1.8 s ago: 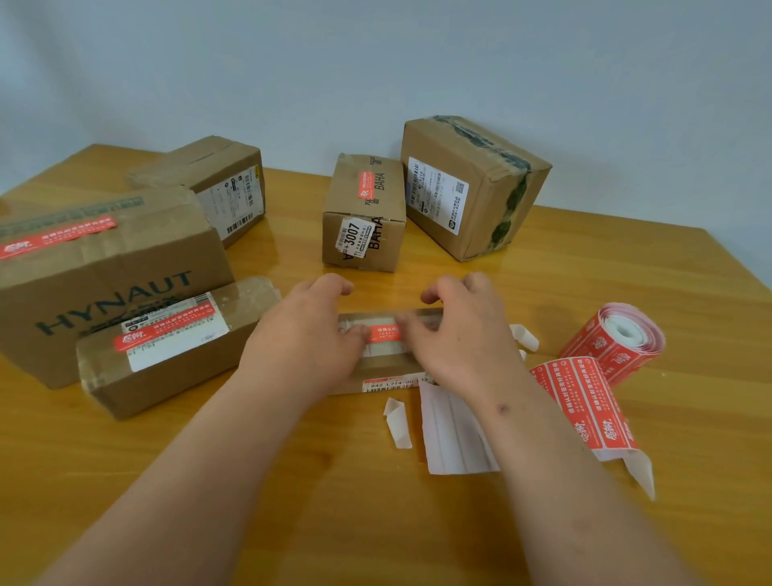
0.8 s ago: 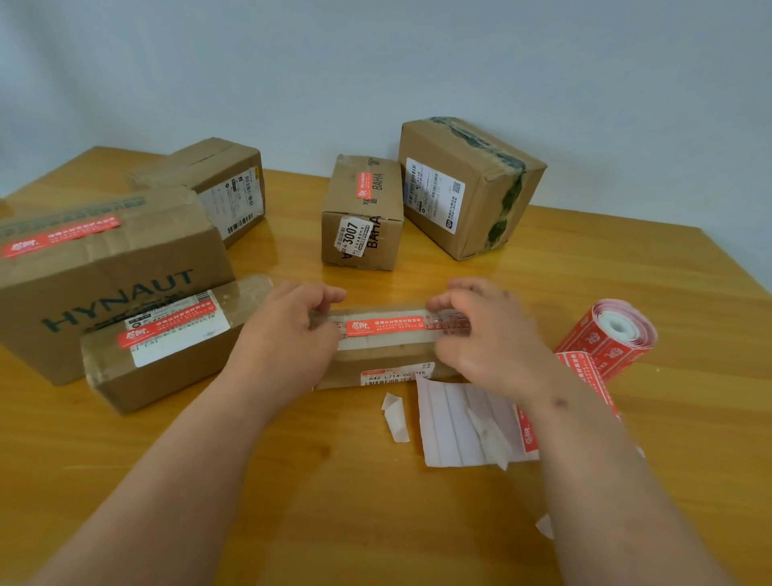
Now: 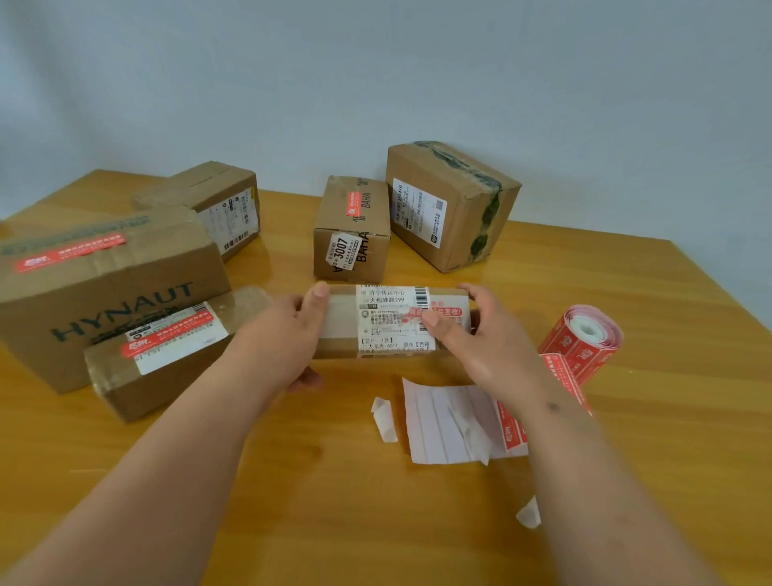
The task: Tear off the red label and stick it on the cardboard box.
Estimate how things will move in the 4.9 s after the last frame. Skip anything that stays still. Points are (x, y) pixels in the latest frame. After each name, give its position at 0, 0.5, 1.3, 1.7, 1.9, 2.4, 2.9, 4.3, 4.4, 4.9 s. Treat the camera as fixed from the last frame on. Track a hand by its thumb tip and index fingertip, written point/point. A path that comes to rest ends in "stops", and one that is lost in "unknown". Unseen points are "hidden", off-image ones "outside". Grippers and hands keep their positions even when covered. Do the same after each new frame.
small narrow cardboard box: (388, 321) (398, 341) stops
strip of red labels on a roll: (555, 384) (555, 384) (553, 428) (568, 426) (563, 427) (551, 433) (541, 436) (538, 421) stops
red label: hidden hidden (515, 426) (521, 423) (520, 423) (505, 430) (496, 432) (492, 400) (492, 407) (487, 399)
left hand: (326, 280)/(321, 310) (361, 309)/(349, 276) (499, 384)/(496, 349) (525, 368)/(524, 387) (529, 368)/(523, 394) (527, 368)/(525, 404) (520, 363)/(517, 403) (528, 363)/(503, 394) (515, 366)/(497, 393) (503, 361)/(493, 388)
right hand: (423, 308)/(454, 277) (466, 300)/(465, 284) (556, 377)/(529, 371) (546, 383)/(536, 375) (529, 379)/(538, 390) (516, 382)/(532, 397) (509, 383)/(527, 402) (513, 381)/(528, 387) (509, 392)/(525, 379) (499, 402)/(520, 401)

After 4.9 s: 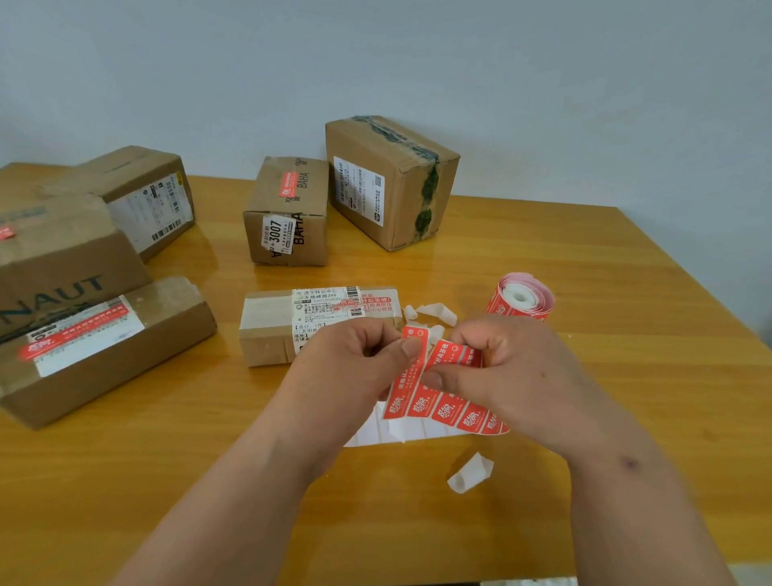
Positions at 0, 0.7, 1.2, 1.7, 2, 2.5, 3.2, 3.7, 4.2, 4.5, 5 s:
strip of red labels on a roll: (452, 390) (456, 389) (460, 384) (487, 362) (484, 375) (466, 396) stops
red label: (407, 372) (409, 364) (400, 348) (380, 340) (393, 341) (426, 311) (410, 320) (407, 329) (394, 356) (395, 356) (478, 278)
left hand: (419, 332)/(415, 361) (419, 335)/(414, 359) (400, 325)/(400, 346) (378, 320)/(383, 340) (393, 320)/(394, 336) (403, 354)/(408, 368) (390, 367)/(397, 376) (396, 375)/(400, 381) (397, 360)/(399, 371) (399, 356)/(401, 369) (349, 388)/(345, 401)
right hand: (418, 374)/(439, 372) (422, 376)/(431, 364) (423, 376)/(440, 364) (458, 337)/(481, 321) (445, 304)/(456, 289) (424, 325)/(437, 293) (411, 333)/(421, 304) (407, 338)/(420, 312) (392, 353)/(393, 365) (397, 348)/(398, 370) (527, 291)/(519, 313)

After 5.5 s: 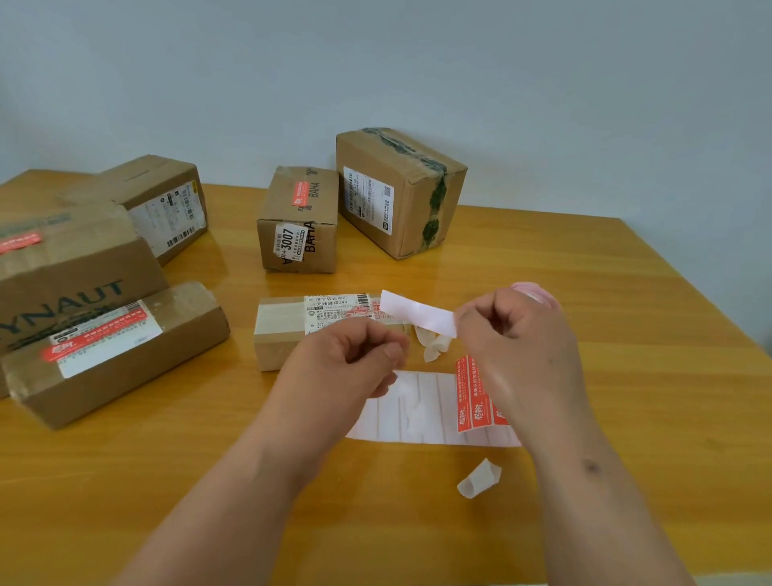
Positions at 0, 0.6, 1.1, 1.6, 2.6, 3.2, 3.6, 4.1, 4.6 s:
red label: (419, 314) (382, 333) (364, 326) (334, 278) (326, 297) (333, 309) stops
left hand: (396, 343)/(412, 347) (378, 338)/(376, 341) (332, 330)/(337, 325) (323, 269)/(306, 281) (304, 287)/(309, 296) (308, 294)/(300, 308) (321, 297)/(304, 308) (326, 302)/(305, 306) (327, 304)/(298, 296)
right hand: (463, 306)/(460, 331) (405, 329)/(388, 318) (391, 318)/(381, 309) (352, 265)/(353, 265) (349, 274)/(346, 277) (358, 289)/(351, 290) (354, 295)/(352, 297) (350, 296)/(351, 299) (351, 293)/(354, 293)

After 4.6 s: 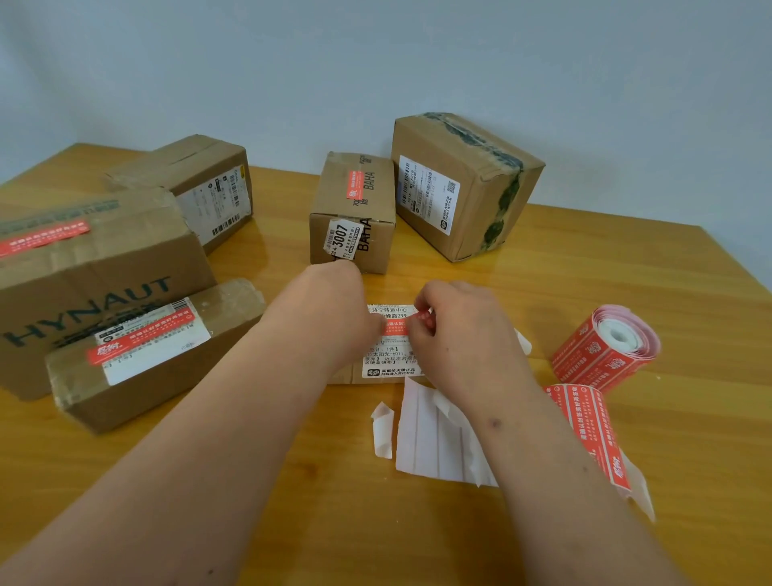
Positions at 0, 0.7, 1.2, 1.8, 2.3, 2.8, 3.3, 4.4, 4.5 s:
small narrow cardboard box: (385, 346) (385, 346) (385, 346) (376, 314) (261, 191) (236, 189) (245, 219) (279, 247) (279, 247)
plain cardboard box with white shipping label: (192, 188) (192, 188) (192, 188) (192, 188) (192, 188) (192, 188) (202, 187) (367, 349) (369, 355)
red label: (393, 326) (395, 327) (393, 328) (386, 295) (288, 187) (256, 176) hidden (281, 233) (281, 233)
left hand: (384, 314)/(354, 305) (358, 304)/(353, 293) (351, 318)/(353, 296) (348, 284)/(350, 270) (227, 186)/(236, 164) (211, 164)/(212, 137) (198, 195)/(151, 158) (368, 390)/(335, 265) (366, 382)/(344, 281)
right hand: (415, 306)/(416, 305) (433, 295)/(435, 273) (429, 308)/(429, 284) (397, 349)/(409, 276) (261, 214)/(320, 184) (234, 180)/(260, 155) (241, 208)/(241, 201) (437, 316)/(444, 277) (436, 333)/(445, 289)

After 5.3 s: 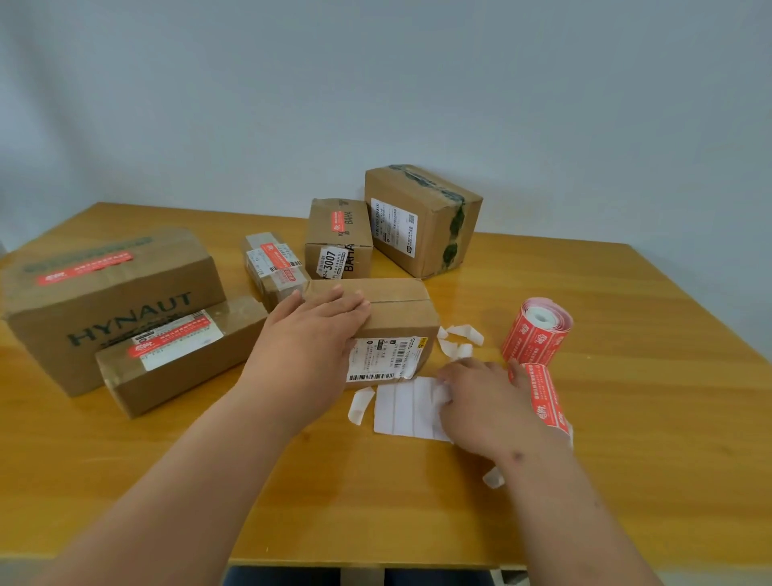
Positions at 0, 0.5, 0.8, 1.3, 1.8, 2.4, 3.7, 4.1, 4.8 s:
strip of red labels on a roll: (540, 396) (531, 381) (513, 411) (488, 399) (478, 404) (475, 413) (472, 419) stops
red label: hidden hidden hidden (466, 397) (441, 395) (439, 411) (436, 415) stops
left hand: (356, 321)/(375, 281) (387, 338)/(408, 320) (442, 372)/(465, 355) (470, 378)/(471, 357) (457, 353)/(459, 367) (453, 353)/(457, 382) (454, 357)/(456, 387) (453, 354)/(454, 383) (454, 357)/(450, 389)
right hand: (453, 396)/(433, 368) (485, 401)/(456, 357) (509, 392)/(467, 348) (472, 355)/(463, 323) (455, 359)/(461, 360) (448, 368)/(461, 373) (450, 370)/(462, 379) stops

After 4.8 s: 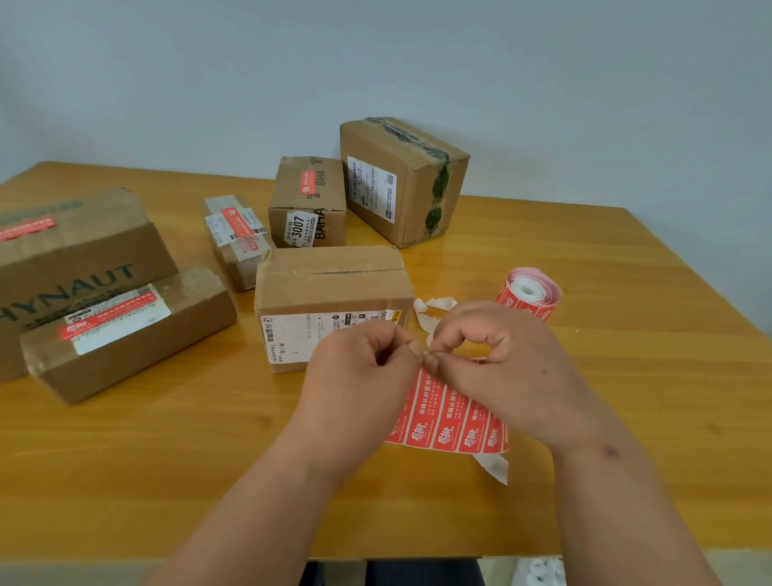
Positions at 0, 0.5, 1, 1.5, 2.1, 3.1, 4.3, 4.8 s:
strip of red labels on a roll: (446, 411) (452, 411) (450, 384) (450, 379) (448, 377) (455, 377) stops
red label: (403, 408) (408, 405) (407, 385) (406, 371) (400, 362) (408, 355) (405, 343) (408, 341)
left hand: (425, 339)/(420, 374) (426, 335)/(418, 368) (418, 320)/(422, 352) (417, 315)/(421, 343) (421, 318)/(417, 339) (418, 330)/(418, 346) (410, 327)/(406, 338) (407, 324)/(407, 338)
right hand: (417, 354)/(437, 364) (419, 349)/(437, 359) (415, 359)/(413, 310) (413, 350)/(439, 356) (417, 360)/(432, 348) (418, 359)/(431, 354) (416, 357)/(431, 338) (419, 353)/(438, 335)

